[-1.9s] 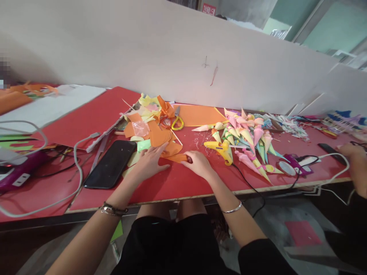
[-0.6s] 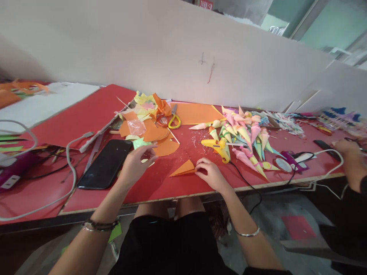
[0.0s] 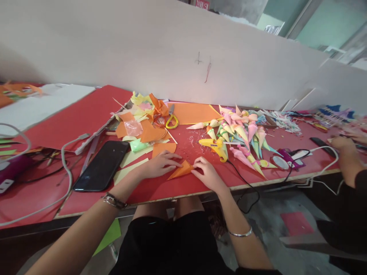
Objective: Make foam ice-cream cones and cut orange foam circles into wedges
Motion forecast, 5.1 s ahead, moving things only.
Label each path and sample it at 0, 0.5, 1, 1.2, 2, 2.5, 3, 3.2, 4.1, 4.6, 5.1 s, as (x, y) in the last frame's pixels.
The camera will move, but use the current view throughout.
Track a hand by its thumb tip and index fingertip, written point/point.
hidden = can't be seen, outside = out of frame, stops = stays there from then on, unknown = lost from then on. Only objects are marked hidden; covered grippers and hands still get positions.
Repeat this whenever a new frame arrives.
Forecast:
left hand: (178, 166)/(183, 168) (182, 158)/(183, 167) (191, 195)/(191, 177) (193, 197)/(189, 175) (182, 194)/(178, 176) (179, 195)/(175, 176) (165, 189)/(158, 170) (170, 188)/(168, 172) (162, 167)/(157, 173) (171, 176)/(175, 175) (167, 175)/(170, 174)
right hand: (192, 170)/(191, 172) (186, 170)/(192, 173) (189, 168)/(193, 170) (189, 169)/(193, 170) (186, 171)/(184, 174) (187, 172)/(183, 174) (187, 172)/(183, 173) (188, 172)/(183, 173) (188, 173)/(180, 169) (187, 176)/(178, 169) (191, 177)/(188, 165)

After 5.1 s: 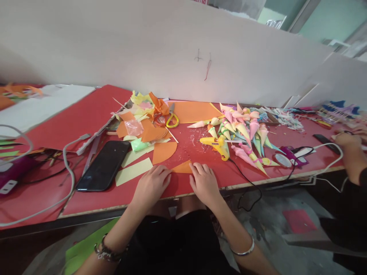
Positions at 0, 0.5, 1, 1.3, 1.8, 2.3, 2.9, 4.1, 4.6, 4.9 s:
folded orange foam cone: (183, 167) (182, 168) (182, 168) (182, 168) (183, 169) (184, 169) (183, 169) (181, 174) (181, 177) (182, 179)
left hand: (168, 174)/(171, 173) (159, 173)/(160, 171) (162, 172)/(156, 179) (161, 168)/(159, 171) (156, 166)/(153, 171) (157, 169)/(148, 182) (146, 164)/(146, 169) (172, 169)/(168, 176) (165, 175)/(162, 185) (161, 175)/(155, 185)
right hand: (192, 176)/(189, 164) (192, 176)/(189, 164) (192, 176)/(189, 164) (192, 176)/(189, 164) (191, 175)/(189, 167) (189, 172)/(181, 162) (187, 172)/(184, 165) (184, 171)/(183, 174) (186, 170)/(187, 174) (187, 173)/(189, 178)

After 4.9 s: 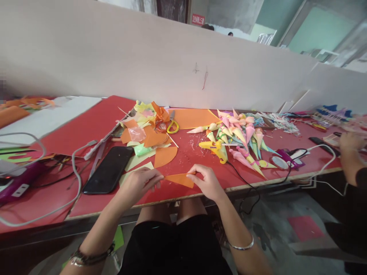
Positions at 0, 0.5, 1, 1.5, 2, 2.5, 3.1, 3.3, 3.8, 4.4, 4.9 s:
folded orange foam cone: (182, 180) (187, 173) (185, 164) (176, 142) stops
orange foam wedge: (165, 157) (165, 157) (162, 157) (169, 170) (179, 190) (178, 166) (179, 186) (184, 181) (182, 176) stops
left hand: (163, 177)/(158, 187) (154, 169)/(153, 176) (165, 178)/(169, 168) (161, 185)/(167, 175) (155, 179)/(157, 169) (170, 169)/(166, 156) (176, 195)/(178, 173) (174, 191)/(183, 178) (175, 190)/(181, 184) (175, 187)/(179, 185) (176, 182)/(176, 181)
right hand: (187, 175)/(189, 179) (193, 170)/(193, 174) (191, 166)/(191, 160) (178, 163)/(177, 148) (183, 194)/(181, 189) (185, 168)/(184, 162) (196, 179)/(183, 180) (195, 173)/(183, 174) (189, 186)/(185, 187) (191, 184)/(190, 184) (191, 179)/(191, 182)

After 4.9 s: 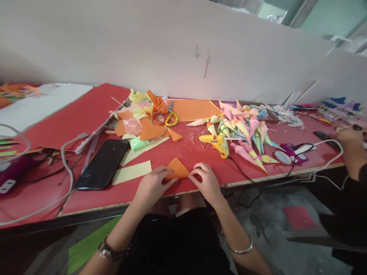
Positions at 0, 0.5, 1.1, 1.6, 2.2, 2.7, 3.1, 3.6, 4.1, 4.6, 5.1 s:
orange foam wedge: (178, 170) (178, 169) (177, 169) (176, 169) (176, 170) (176, 170) (177, 168) (175, 171) (176, 172) (184, 175) (182, 178)
left hand: (174, 178)/(175, 176) (174, 174)/(166, 184) (177, 175)/(167, 179) (177, 175)/(168, 180) (171, 173)/(162, 183) (168, 176)/(174, 168) (162, 181)/(181, 178) (148, 186)/(168, 183) (159, 186)/(171, 182) (179, 195)/(180, 181) (180, 188)/(180, 181)
right hand: (190, 175)/(190, 177) (192, 174)/(191, 176) (188, 174)/(188, 175) (186, 173)/(188, 176) (186, 174)/(188, 177) (187, 174)/(188, 176) (186, 173)/(188, 176) (187, 173)/(189, 176) (186, 185)/(179, 177) (187, 194)/(183, 174) (187, 183)/(185, 181)

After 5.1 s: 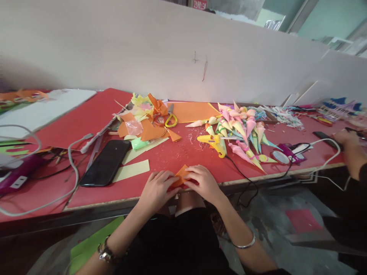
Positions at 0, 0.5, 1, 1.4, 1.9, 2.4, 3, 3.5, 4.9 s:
orange foam wedge: (181, 176) (182, 174) (182, 174) (183, 173) (182, 173) (183, 174) (178, 175) (177, 165) (179, 164)
yellow hot glue gun: (214, 143) (214, 143) (214, 143) (214, 143) (214, 143) (214, 143) (214, 143) (214, 143) (213, 135)
left hand: (178, 186)/(178, 180) (172, 179)/(169, 184) (170, 180)/(168, 182) (168, 180)/(180, 179) (168, 180)/(176, 175) (167, 179)/(178, 175) (161, 171)/(173, 167) (165, 166)/(171, 166) (166, 171)/(178, 168)
right hand: (185, 181)/(183, 180) (184, 173)/(187, 175) (184, 171)/(187, 174) (184, 172)/(187, 172) (177, 190)/(172, 181) (201, 177)/(196, 175) (183, 179)/(180, 168) (185, 168)/(180, 169) (219, 145)/(218, 140)

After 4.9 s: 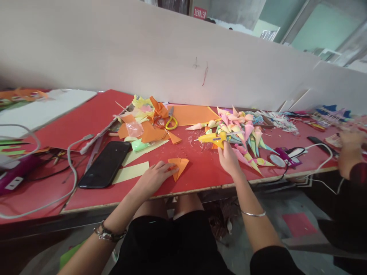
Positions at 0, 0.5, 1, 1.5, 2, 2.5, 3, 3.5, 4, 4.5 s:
yellow hot glue gun: (213, 138) (197, 157) (197, 160) (197, 158) (197, 153) (197, 148) (201, 144) (211, 142) (213, 145) (213, 145)
left hand: (166, 173)/(178, 170) (166, 172)/(176, 168) (167, 173)/(176, 169) (168, 173)/(177, 169) (168, 173)/(176, 169) (168, 173)/(176, 169) (166, 173)/(176, 169) (173, 169)/(178, 159) (174, 166)/(180, 158) (173, 162)/(180, 154)
right hand: (219, 148)/(217, 143) (203, 166)/(204, 156) (205, 166)/(204, 157) (206, 163)/(204, 156) (207, 159)/(205, 153) (207, 153)/(205, 149) (205, 152)/(208, 146) (213, 154)/(216, 146) (200, 168)/(198, 157) (189, 167)/(185, 150)

